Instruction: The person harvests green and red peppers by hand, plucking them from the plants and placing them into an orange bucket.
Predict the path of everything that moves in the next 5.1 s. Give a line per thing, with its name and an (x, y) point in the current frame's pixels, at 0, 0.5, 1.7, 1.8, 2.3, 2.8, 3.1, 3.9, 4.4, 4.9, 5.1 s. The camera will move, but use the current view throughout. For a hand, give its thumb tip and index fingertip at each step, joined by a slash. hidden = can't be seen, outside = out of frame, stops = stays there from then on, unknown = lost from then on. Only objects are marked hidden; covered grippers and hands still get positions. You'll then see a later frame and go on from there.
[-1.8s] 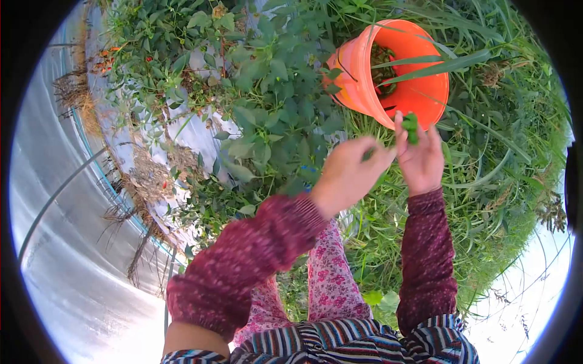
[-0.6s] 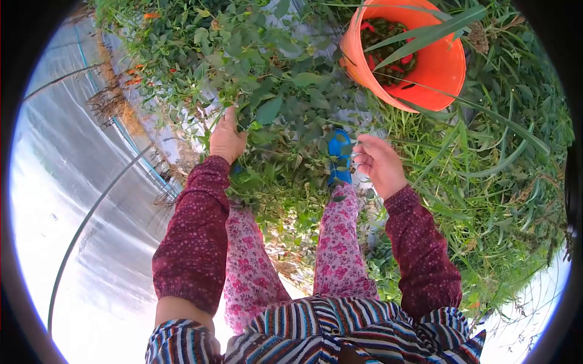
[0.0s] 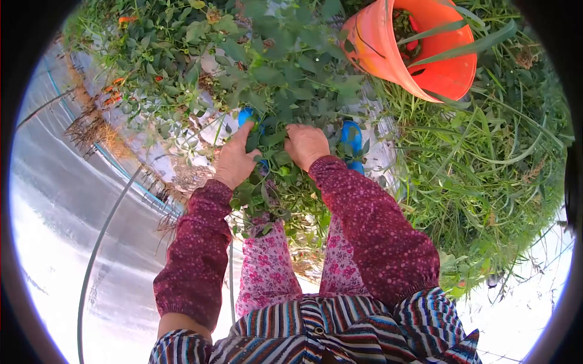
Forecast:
leafy pepper plant: (278, 114) (278, 130) (251, 112) (252, 113) (249, 112) (248, 118) (248, 122) (269, 122) (277, 139) (255, 159) (252, 165)
green pepper: hidden hidden hidden hidden (282, 135) hidden hidden hidden (367, 133) (426, 60) hidden
left hand: (257, 152)/(251, 124) (269, 170)/(267, 140) (212, 110)/(224, 86) (211, 109)/(225, 87) (212, 104)/(223, 87) (217, 120)/(236, 100) (226, 116)/(244, 100) (229, 138)/(240, 118) (226, 152)/(233, 140) (208, 179)/(207, 166) (214, 180)/(214, 167)
right hand: (286, 143)/(289, 131) (296, 164)/(286, 162) (252, 123)/(256, 109) (248, 126)/(254, 117) (274, 116)/(271, 117) (255, 123)/(263, 112) (265, 117)/(250, 108) (263, 129)/(269, 122) (376, 110)/(367, 102) (443, 70)/(431, 60) (328, 109)/(324, 108)

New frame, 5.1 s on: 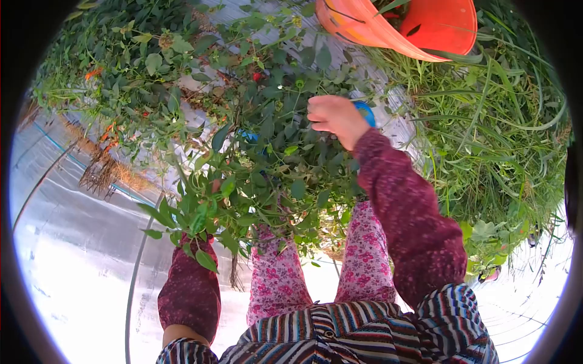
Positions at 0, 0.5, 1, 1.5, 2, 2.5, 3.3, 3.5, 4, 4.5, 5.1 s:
leafy pepper plant: (255, 177) (255, 176) (279, 172) (288, 167) (287, 176) (286, 165) (280, 165) (282, 167) (271, 165) (276, 165) (278, 168)
left hand: (223, 199)/(220, 185) (218, 196)/(217, 182) (328, 98)/(340, 90) (278, 158)/(277, 151) (264, 177)/(257, 174) (256, 160)/(250, 157) (277, 124)/(282, 108) (278, 133)/(285, 114) (258, 121)/(264, 100) (276, 101)/(268, 96) (267, 120)/(259, 112)
right hand: (312, 103)/(311, 100) (283, 136)/(276, 129) (286, 156)/(281, 149) (277, 169)/(272, 157) (271, 180)/(264, 165) (267, 182)/(262, 175) (301, 138)/(298, 129) (299, 134)/(301, 125) (290, 132)/(282, 130) (282, 142)/(275, 138) (278, 141)/(273, 136)

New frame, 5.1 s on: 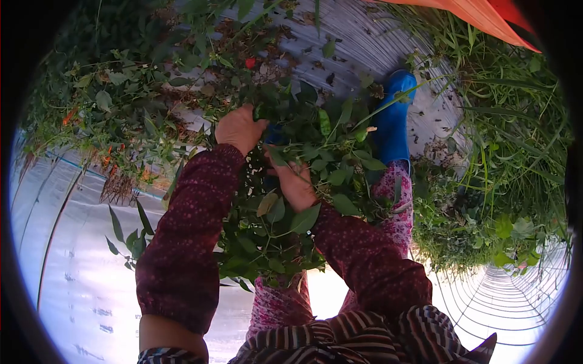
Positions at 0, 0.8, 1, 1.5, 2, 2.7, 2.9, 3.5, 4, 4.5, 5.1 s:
leafy pepper plant: (278, 191) (280, 193) (280, 192) (291, 189) (285, 192) (301, 178) (302, 175) (288, 177) (281, 188) (274, 195) (265, 188)
handful of green peppers: (258, 114) (262, 123) (252, 90) hidden hidden hidden hidden (270, 88) (268, 138) (263, 153) (201, 145)
left hand: (261, 124)/(250, 114) (272, 131)/(263, 117) (270, 97)/(262, 99) (277, 110)/(258, 102) (274, 124)/(267, 106) (307, 102)/(299, 108) (315, 118)/(306, 114) (274, 96)/(276, 83) (268, 130)/(278, 124) (258, 146)/(268, 138) (206, 151)/(218, 113)
right hand: (273, 155)/(268, 147) (274, 153)/(267, 146) (274, 154)/(267, 146) (274, 153)/(267, 147) (280, 147)/(272, 143) (279, 155)/(275, 159) (282, 154)/(278, 156) (292, 139)/(280, 133) (288, 149)/(275, 140) (280, 137)/(266, 136) (272, 150)/(266, 147)

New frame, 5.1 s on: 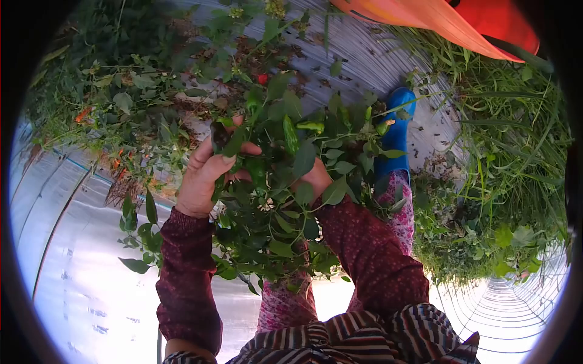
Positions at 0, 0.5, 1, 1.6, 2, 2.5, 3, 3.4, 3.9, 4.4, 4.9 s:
leafy pepper plant: (278, 196) (272, 194) (277, 199) (278, 200) (277, 197) (281, 177) (284, 199) (290, 198) (291, 194) (292, 191) (293, 198)
handful of green peppers: (228, 150) (233, 161) (249, 162) (258, 162) (211, 142) hidden hidden hidden hidden hidden hidden
green pepper: hidden hidden hidden hidden (279, 132) (279, 132) (279, 132) (277, 139) (274, 149) hidden hidden
left hand: (233, 155)/(243, 123) (237, 143)/(253, 130) (253, 136)/(271, 128) (257, 138)/(277, 128) (182, 136)/(212, 99) unknown
right hand: (285, 161)/(280, 158) (296, 143)/(286, 142) (287, 148)/(277, 148) (288, 151)/(277, 141) (282, 159)/(279, 141) (281, 150)/(278, 142) (283, 155)/(281, 146) (281, 153)/(275, 149) (292, 150)/(279, 152) (281, 158)/(273, 148) (280, 161)/(275, 156)

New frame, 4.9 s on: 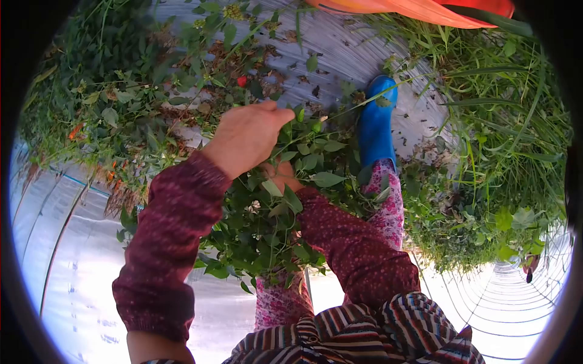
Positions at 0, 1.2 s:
leafy pepper plant: (273, 196) (258, 190)
left hand: (271, 128)/(283, 121) (258, 238)/(259, 217)
right hand: (259, 160)/(255, 155) (266, 162)/(267, 142)

